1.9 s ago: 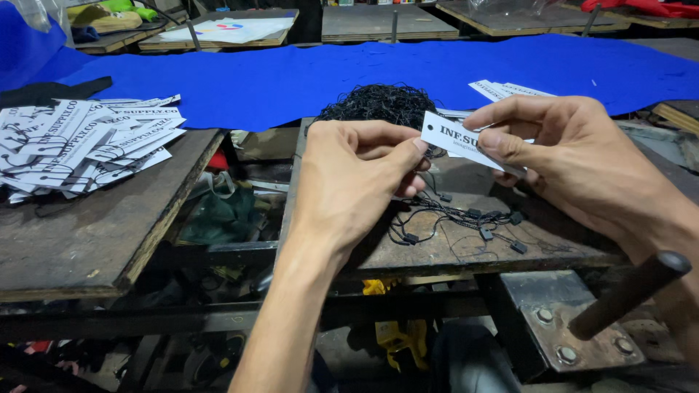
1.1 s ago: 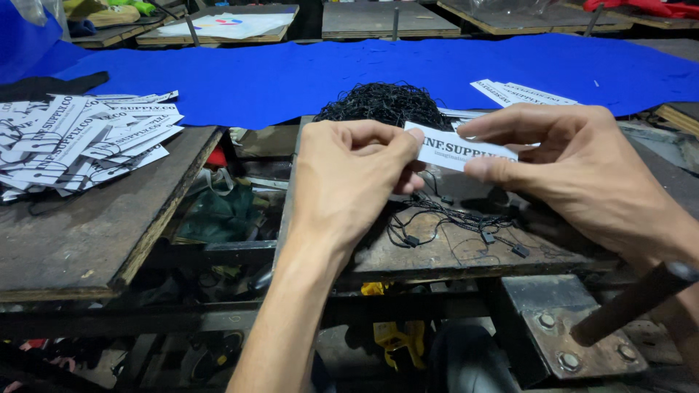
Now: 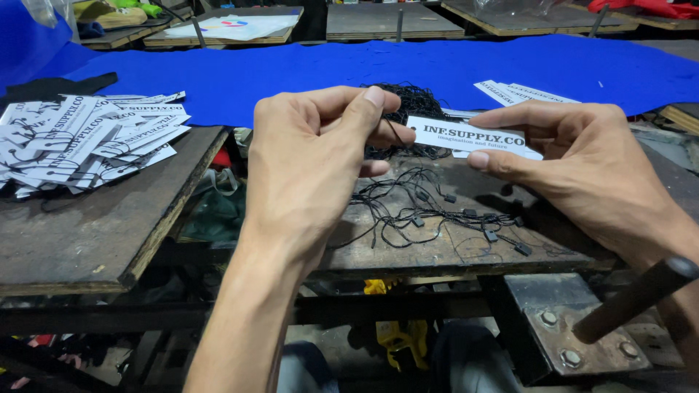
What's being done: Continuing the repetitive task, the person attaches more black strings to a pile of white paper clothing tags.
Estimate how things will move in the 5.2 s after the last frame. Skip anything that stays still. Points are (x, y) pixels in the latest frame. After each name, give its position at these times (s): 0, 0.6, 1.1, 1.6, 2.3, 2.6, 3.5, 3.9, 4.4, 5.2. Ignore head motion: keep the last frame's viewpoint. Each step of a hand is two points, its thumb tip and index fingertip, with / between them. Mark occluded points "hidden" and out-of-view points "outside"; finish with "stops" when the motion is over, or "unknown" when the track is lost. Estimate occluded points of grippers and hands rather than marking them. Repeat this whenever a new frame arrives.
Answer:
white paper clothing tag: (467, 136) (463, 129) (462, 125) (456, 164) (457, 161) (459, 155) (449, 140) (452, 167) (451, 181) (450, 150)
black tag string: (394, 132) (409, 131) (416, 148) (407, 178) (406, 154) (408, 152) (410, 142) (406, 173) (403, 187) (413, 144)
left hand: (385, 92)/(404, 102) (416, 142)/(410, 155) (413, 176)/(415, 190) (401, 149)/(399, 165) (391, 170)/(402, 185) (402, 172)/(401, 204) (411, 179)/(417, 181) (412, 169)/(411, 172) (394, 158)/(400, 176) (421, 167)/(422, 193)
right hand: (470, 162)/(466, 127) (468, 155)/(465, 124) (472, 147)/(465, 122) (472, 180)/(456, 152) (460, 183)/(460, 151) (463, 175)/(465, 144) (469, 164)/(460, 141) (471, 182)/(454, 158) (461, 199)/(452, 171) (459, 179)/(463, 142)

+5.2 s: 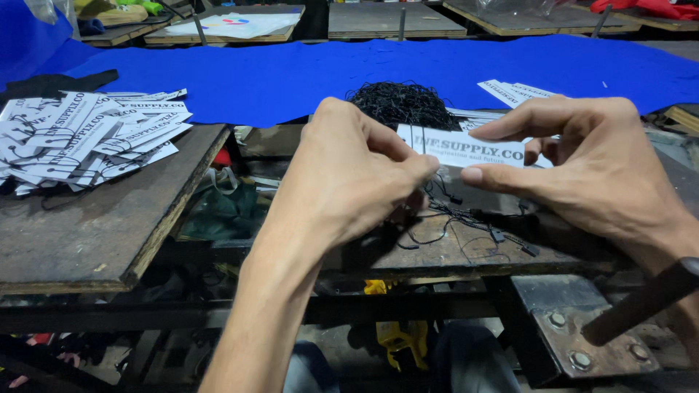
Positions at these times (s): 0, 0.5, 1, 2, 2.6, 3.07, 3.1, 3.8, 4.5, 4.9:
white paper clothing tag: (461, 147) (453, 119) (436, 150) (158, 116) (113, 115) (81, 115) stops
black tag string: (422, 142) (414, 116) (397, 167) hidden hidden hidden hidden hidden hidden hidden
black tag string: hidden hidden hidden hidden hidden hidden hidden (442, 151) (438, 161) (428, 172)
left hand: (430, 165)/(430, 192) (448, 143)/(440, 141) (406, 150)/(403, 128) (156, 139)/(149, 119) (75, 130)/(72, 104) (162, 128)/(174, 111) (175, 133)/(187, 117) (430, 99)/(442, 173) (421, 115)/(429, 124) (351, 96)/(357, 99)
right hand: (467, 178)/(471, 140) (465, 147)/(462, 114) (459, 182)/(443, 133) (447, 149)/(452, 133) (459, 149)/(452, 138) (459, 181)/(450, 172) (457, 188)/(447, 180) (445, 151)/(447, 156) (453, 196)/(461, 201) (481, 231)/(481, 226)

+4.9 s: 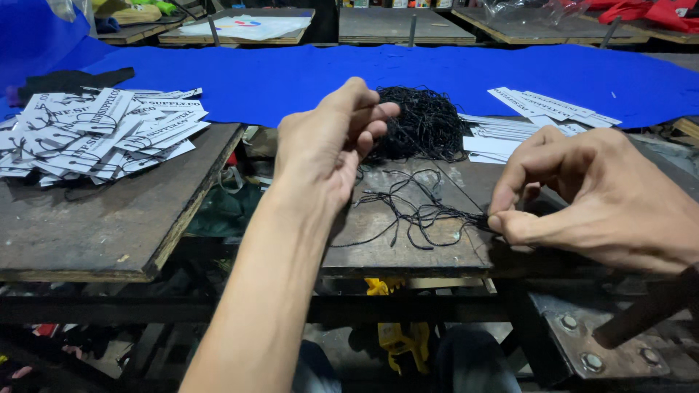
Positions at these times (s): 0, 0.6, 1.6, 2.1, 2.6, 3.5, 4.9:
white paper clothing tag: hidden (501, 149) (508, 154) (532, 164) (501, 139) (470, 148) (467, 144)
black tag string: (448, 175) (376, 148) (427, 170) (431, 170) (433, 176) (421, 164) (414, 161)
left hand: (375, 99)/(381, 102) (385, 104)/(383, 111) (433, 136)/(439, 148) (428, 130)/(438, 146) (434, 112)/(449, 126) (416, 126)/(427, 141) (406, 111)/(418, 149)
right hand: (497, 234)/(498, 229) (493, 187)/(491, 183) (503, 165)/(506, 146) (512, 150)/(517, 150) (518, 160)/(509, 148) (490, 152)/(477, 142) (483, 181)/(478, 143)

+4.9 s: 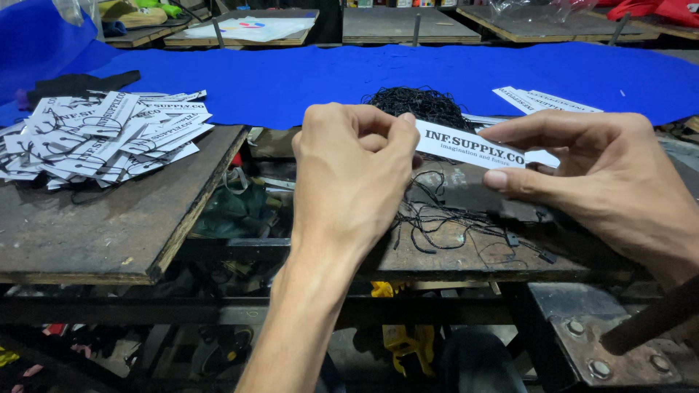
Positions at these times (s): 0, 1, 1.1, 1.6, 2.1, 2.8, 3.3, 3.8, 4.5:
white paper clothing tag: (470, 146) (467, 142) (467, 139) (461, 139) (463, 134) (468, 134) (480, 190) (465, 191) (478, 181)
black tag string: (416, 164) (407, 155) (407, 152) (411, 154) (412, 158) (413, 157) (444, 216) (416, 196) (421, 185)
left hand: (408, 113)/(421, 152) (399, 111)/(410, 141) (399, 127)/(403, 148) (409, 167)/(412, 179) (402, 185)/(407, 200) (405, 186)/(410, 197) (454, 234)/(445, 254) (428, 207)/(418, 229) (417, 179)/(423, 184)
right hand: (487, 184)/(481, 144) (485, 170)/(477, 130) (484, 166)/(480, 128) (477, 171)/(476, 134) (481, 161)/(479, 135) (482, 167)/(480, 136) (488, 203)/(494, 192) (479, 207)/(475, 183) (490, 196)/(495, 190)

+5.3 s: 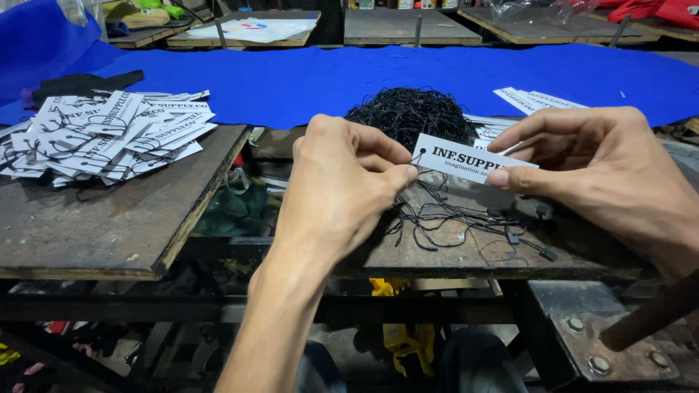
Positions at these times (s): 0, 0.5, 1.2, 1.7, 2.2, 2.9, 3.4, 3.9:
white paper clothing tag: (475, 163) (473, 145) (490, 166) (503, 161) (498, 174) (469, 182) (495, 156) (490, 171)
black tag string: (417, 163) (427, 165) (441, 181) (449, 171) (449, 188) (432, 196) (460, 188) (460, 181)
left hand: (417, 170)/(416, 172) (427, 194)/(427, 197) (444, 156)/(440, 158) (458, 155)/(459, 121) (441, 187)/(438, 159) (425, 196)/(417, 212) (445, 192)/(445, 148) (445, 165)/(449, 166)
right hand: (489, 183)/(489, 157) (494, 157)/(488, 145) (524, 161)/(507, 155) (530, 159)/(520, 150) (523, 171)/(509, 167) (458, 169)/(449, 186) (479, 157)/(481, 180) (474, 176)/(451, 177)

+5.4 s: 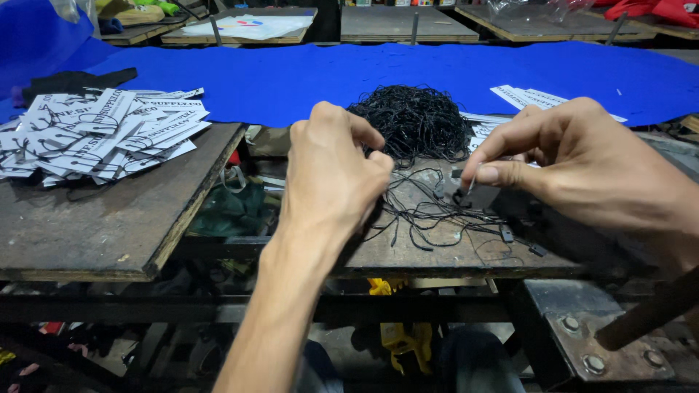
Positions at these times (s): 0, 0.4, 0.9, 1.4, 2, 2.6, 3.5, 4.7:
white paper clothing tag: (474, 178) (465, 165) (463, 153) (480, 149) (475, 146) (481, 128) (470, 168) (475, 152)
black tag string: (426, 183) (455, 183) (447, 179) (428, 156) (419, 162) (435, 148) (418, 186) (426, 155)
left hand: (374, 156)/(383, 151) (499, 200)/(460, 171) (481, 186)/(436, 156) (435, 160)/(433, 163) (418, 152)/(411, 159) (445, 176)/(444, 172) (414, 155)/(422, 150) (421, 167)/(421, 163)
right hand: (476, 173)/(459, 180) (463, 162)/(453, 173) (457, 155)/(441, 152) (474, 168)/(470, 158) (478, 149)/(470, 141) (494, 131)/(486, 114) (467, 168)/(463, 157) (491, 159)/(482, 143)

